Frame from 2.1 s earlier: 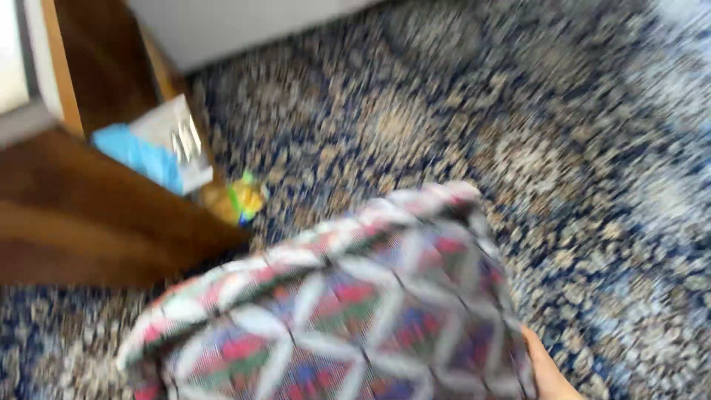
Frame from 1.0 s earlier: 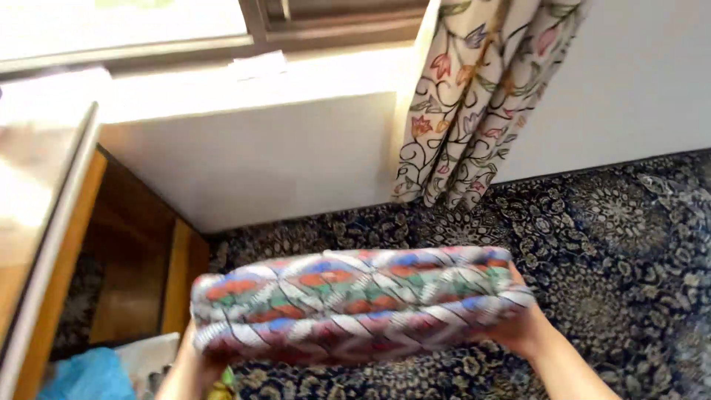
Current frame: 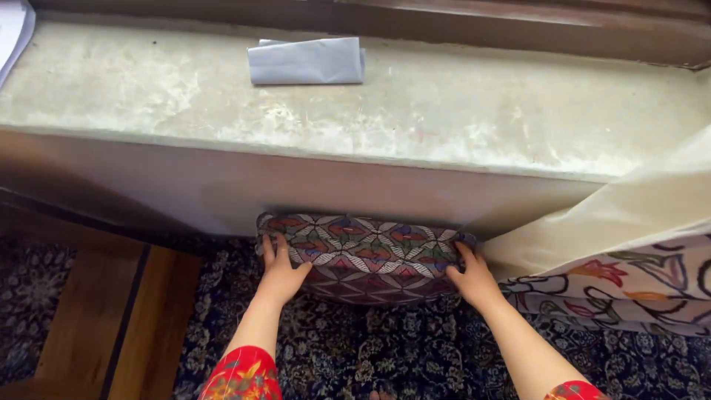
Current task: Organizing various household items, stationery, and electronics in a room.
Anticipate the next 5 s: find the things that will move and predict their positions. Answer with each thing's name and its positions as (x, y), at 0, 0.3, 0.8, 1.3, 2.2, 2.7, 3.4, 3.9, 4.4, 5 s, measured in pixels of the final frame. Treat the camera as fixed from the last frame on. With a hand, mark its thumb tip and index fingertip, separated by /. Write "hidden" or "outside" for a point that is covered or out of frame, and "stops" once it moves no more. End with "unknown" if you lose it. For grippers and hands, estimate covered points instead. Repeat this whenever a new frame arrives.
large diamond-patterned cushion with orange and green edge: (369, 259) (363, 265) (388, 205) stops
green and yellow snack wrapper: outside outside outside outside (298, 385) outside outside outside hidden outside
left hand: (309, 265)/(278, 234) (282, 280)/(262, 252) outside outside outside unknown
right hand: (449, 269)/(460, 243) (440, 276)/(442, 243) (322, 328)/(302, 307) (285, 388)/(266, 377) (267, 391)/(281, 361) outside outside outside unknown

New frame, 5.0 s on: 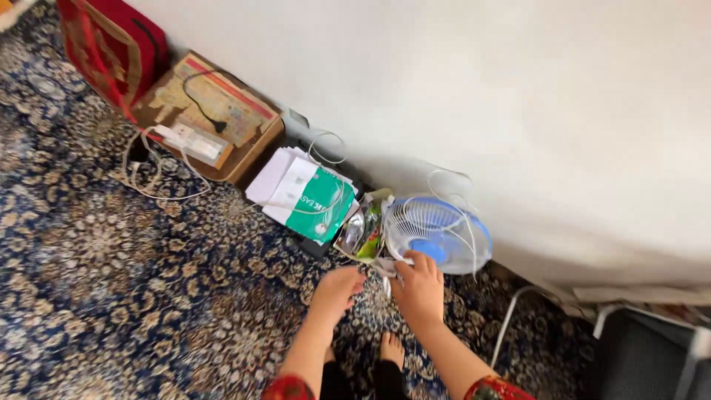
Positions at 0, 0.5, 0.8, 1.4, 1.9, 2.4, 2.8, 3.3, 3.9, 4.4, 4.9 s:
green and yellow snack wrapper: (387, 271) (360, 209) (359, 213) (359, 221) (359, 221) hidden hidden hidden hidden hidden hidden
left hand: (355, 274)/(362, 273) (348, 252)/(353, 253) (336, 275)/(342, 277) (325, 272)/(330, 271) (237, 288)/(245, 282) outside outside unknown
right hand: (391, 275)/(395, 262) (372, 218)/(371, 215) (377, 235)/(378, 235) (368, 234)/(356, 227) (364, 223)/(360, 222) (172, 271)/(179, 265) outside outside unknown

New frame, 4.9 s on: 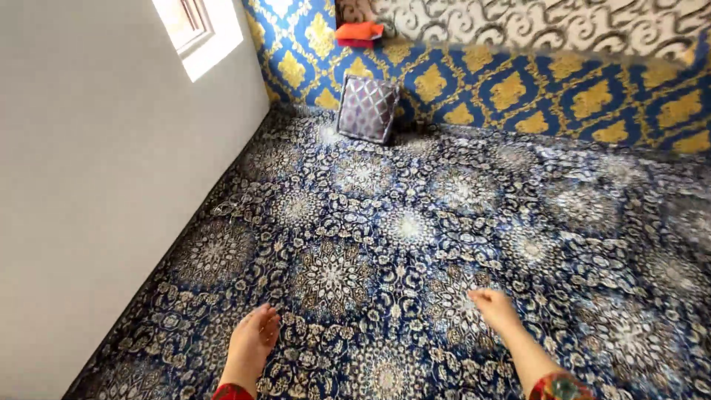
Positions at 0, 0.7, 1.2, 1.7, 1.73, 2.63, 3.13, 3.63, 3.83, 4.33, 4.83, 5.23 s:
grey-purple diamond-patterned cushion: (368, 109) (368, 109) (368, 109) (368, 109) (360, 107) (352, 113) (335, 112) (295, 151) (275, 156) (226, 182) (172, 219) (144, 234)
left hand: (263, 308)/(268, 303) (284, 166)/(287, 167) (312, 142)/(315, 146) (336, 76)/(337, 80) (338, 72)/(339, 75) (339, 93)/(340, 97) (325, 107)/(325, 110) (319, 174)/(317, 177) (287, 156)/(285, 160) (229, 179)/(227, 182) (162, 211)/(165, 213) (160, 222)/(161, 227)
right hand: (473, 296)/(469, 295) (430, 167)/(427, 169) (426, 88)/(424, 91) (385, 70)/(386, 65) (383, 68)/(383, 63) (358, 79)/(358, 71) (340, 80)/(334, 77) (302, 104)/(292, 107) (275, 113)/(263, 116) (218, 147)/(200, 150) (161, 191)/(139, 197) (156, 196)/(140, 212)

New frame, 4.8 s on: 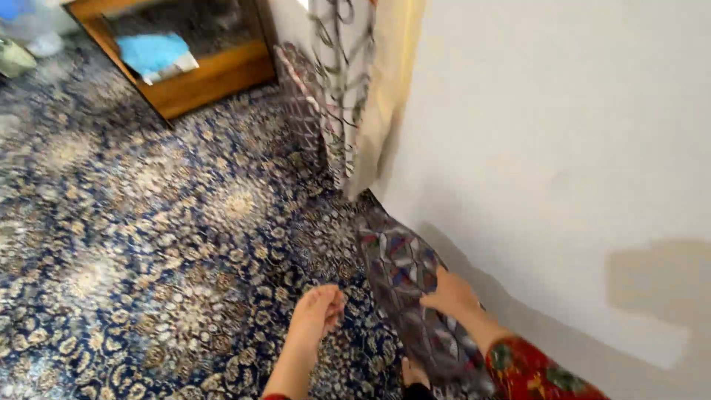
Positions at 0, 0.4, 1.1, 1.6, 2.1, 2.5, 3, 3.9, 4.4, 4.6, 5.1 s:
grey-purple diamond-patterned cushion: (417, 294) (424, 256) (428, 242) (428, 242) hidden hidden hidden hidden hidden hidden hidden
left hand: (328, 286)/(336, 288) (353, 277)/(358, 276) (328, 274)/(306, 238) (168, 340)/(126, 324) (55, 319)/(1, 322) (19, 315)/outside outside outside outside outside outside
right hand: (423, 300)/(440, 267) (451, 289)/(437, 260) (468, 241)/(463, 215) (379, 192)/(372, 168) (230, 167)/(218, 151) (141, 149)/(124, 136) (34, 141)/(18, 127) outside outside outside outside

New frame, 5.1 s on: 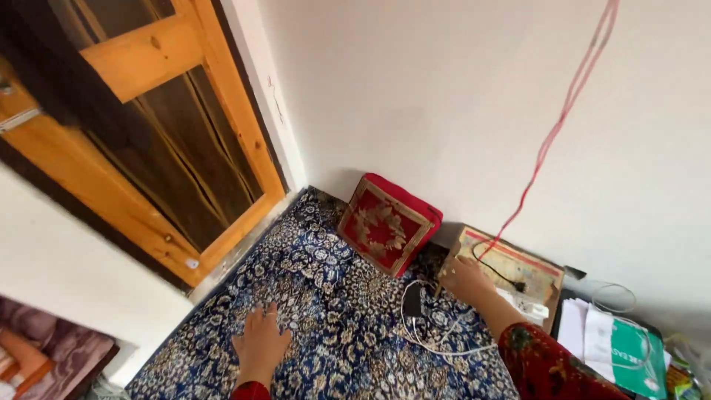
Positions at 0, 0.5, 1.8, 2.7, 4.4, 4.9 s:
red cushion with gold floral pattern: (389, 223) (389, 223) (350, 223) (338, 290) hidden hidden
left hand: (289, 334)/(271, 305) (283, 233)/(281, 213) (319, 200)/(332, 183) unknown
right hand: (444, 284)/(448, 262) (415, 240)/(422, 223) (395, 229)/(405, 205) (355, 340)/(371, 337) unknown

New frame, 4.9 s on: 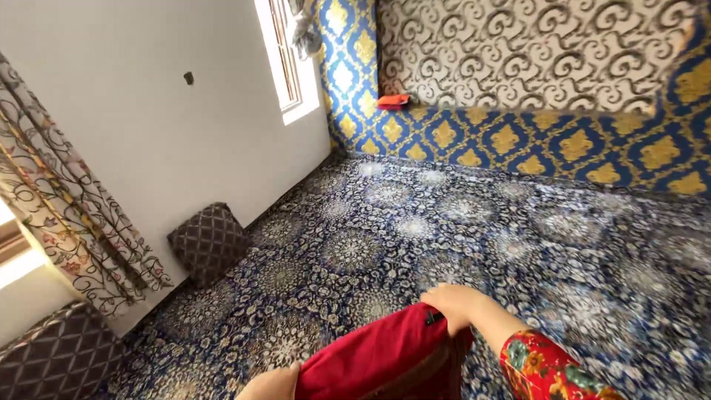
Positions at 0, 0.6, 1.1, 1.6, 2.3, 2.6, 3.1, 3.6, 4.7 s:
red cushion with gold floral pattern: (378, 358) (379, 266) (354, 219) (345, 204) (337, 188) (318, 189) (297, 201) (309, 172) (309, 172)
right hand: (450, 333)/(429, 308) (414, 189)/(403, 178) (373, 136)/(364, 132) (362, 127)/(351, 123) (341, 117)/(331, 115) (328, 124)/(319, 120) (311, 143)/(301, 136) (305, 146)/(296, 146) (305, 189)/(292, 190)

